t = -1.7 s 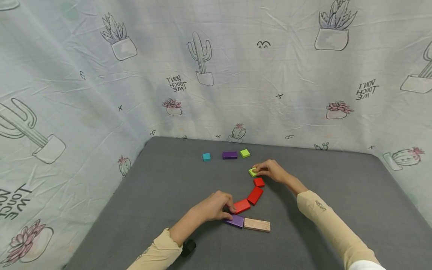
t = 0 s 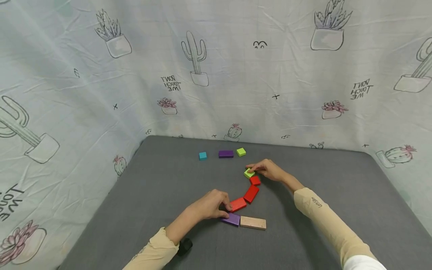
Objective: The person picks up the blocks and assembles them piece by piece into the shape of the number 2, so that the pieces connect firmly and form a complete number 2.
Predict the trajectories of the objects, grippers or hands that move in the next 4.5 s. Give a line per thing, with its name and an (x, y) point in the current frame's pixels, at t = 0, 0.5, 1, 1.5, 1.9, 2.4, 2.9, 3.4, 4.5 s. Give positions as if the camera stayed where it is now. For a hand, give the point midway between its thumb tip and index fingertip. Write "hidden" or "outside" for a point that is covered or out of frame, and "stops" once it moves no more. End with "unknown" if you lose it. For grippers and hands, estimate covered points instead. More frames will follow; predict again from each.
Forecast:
small lime green block: (241, 151) (241, 151) (241, 154) (240, 154) (240, 154) (242, 148) (242, 149) (240, 155) (239, 171)
right hand: (250, 173) (244, 153) (241, 153) (242, 154) (240, 155) (244, 151) (242, 152) (240, 158) (239, 172)

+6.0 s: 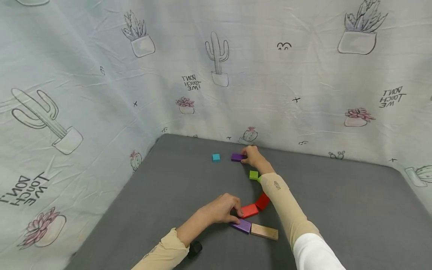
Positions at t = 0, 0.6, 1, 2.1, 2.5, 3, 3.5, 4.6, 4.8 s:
dark purple rectangular block: (238, 157) (244, 153) (244, 157) (242, 171) (241, 177) stops
right hand: (240, 158) (245, 155) (244, 159) (242, 172) (242, 177) (242, 179) (242, 177) (219, 161) (221, 156)

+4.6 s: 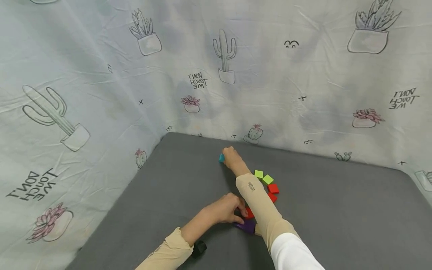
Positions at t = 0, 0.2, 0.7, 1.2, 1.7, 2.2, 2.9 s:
small teal block: (221, 158) (226, 153) (240, 148) (237, 156) (229, 178) (235, 185) (237, 187)
right hand: (222, 160) (225, 155) (238, 151) (236, 159) (228, 179) (233, 186) (235, 187)

